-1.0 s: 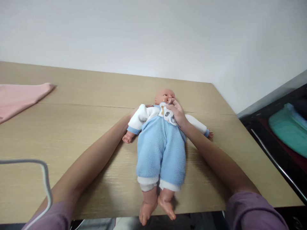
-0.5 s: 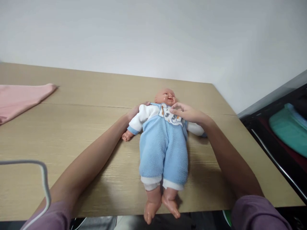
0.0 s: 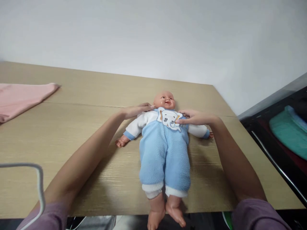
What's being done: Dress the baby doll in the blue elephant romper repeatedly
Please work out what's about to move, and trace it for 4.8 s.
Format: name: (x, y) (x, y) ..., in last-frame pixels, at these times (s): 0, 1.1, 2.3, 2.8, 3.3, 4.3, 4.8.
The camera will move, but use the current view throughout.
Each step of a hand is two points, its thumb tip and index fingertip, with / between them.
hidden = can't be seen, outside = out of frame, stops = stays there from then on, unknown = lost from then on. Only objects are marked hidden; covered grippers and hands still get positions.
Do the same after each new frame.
left hand: (156, 109)/(154, 112) (185, 122)/(183, 119) (183, 116)/(178, 118) (175, 109)/(173, 110) (168, 111)/(173, 104) (172, 108)/(170, 104) (188, 125)/(191, 117)
right hand: (175, 123)/(172, 119) (206, 132)/(208, 125) (188, 121)/(187, 123) unknown

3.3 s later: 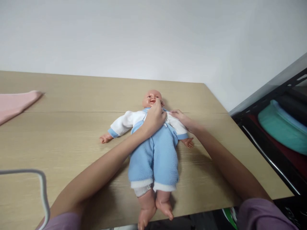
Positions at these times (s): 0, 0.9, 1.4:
left hand: (161, 113)/(165, 106) (165, 109)/(162, 105) (181, 126)/(184, 118)

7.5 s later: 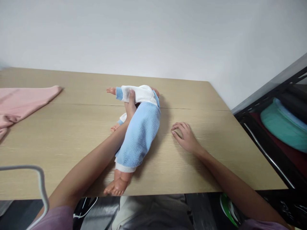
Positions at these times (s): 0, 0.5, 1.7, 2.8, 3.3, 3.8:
baby doll in white top: hidden (152, 123) (159, 127) outside outside outside
blue elephant romper: hidden (150, 136) (157, 138) outside (187, 223) outside
right hand: (174, 132)/(172, 132) (173, 132)/(172, 132) (178, 118)/(176, 117) unknown

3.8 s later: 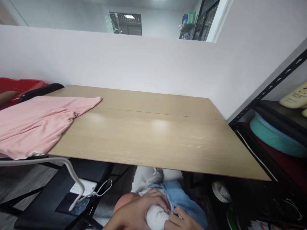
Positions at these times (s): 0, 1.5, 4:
baby doll in white top: (158, 208) (159, 208) (163, 214)
blue elephant romper: (181, 198) (185, 210) (193, 208)
left hand: outside/(169, 216) (152, 180)/(146, 186) (147, 191)/(144, 197)
right hand: (160, 225)/outside (162, 182)/(159, 180) (208, 202)/(209, 204)

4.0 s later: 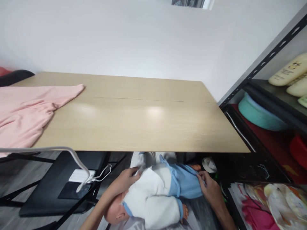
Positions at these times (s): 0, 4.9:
baby doll in white top: (158, 188) (155, 114)
left hand: (142, 172)/(141, 178) (154, 83)/(159, 89)

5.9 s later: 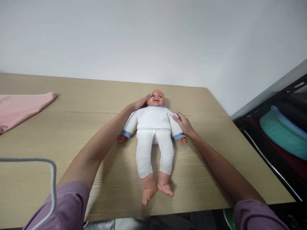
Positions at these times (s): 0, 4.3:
baby doll in white top: (154, 131) (158, 122)

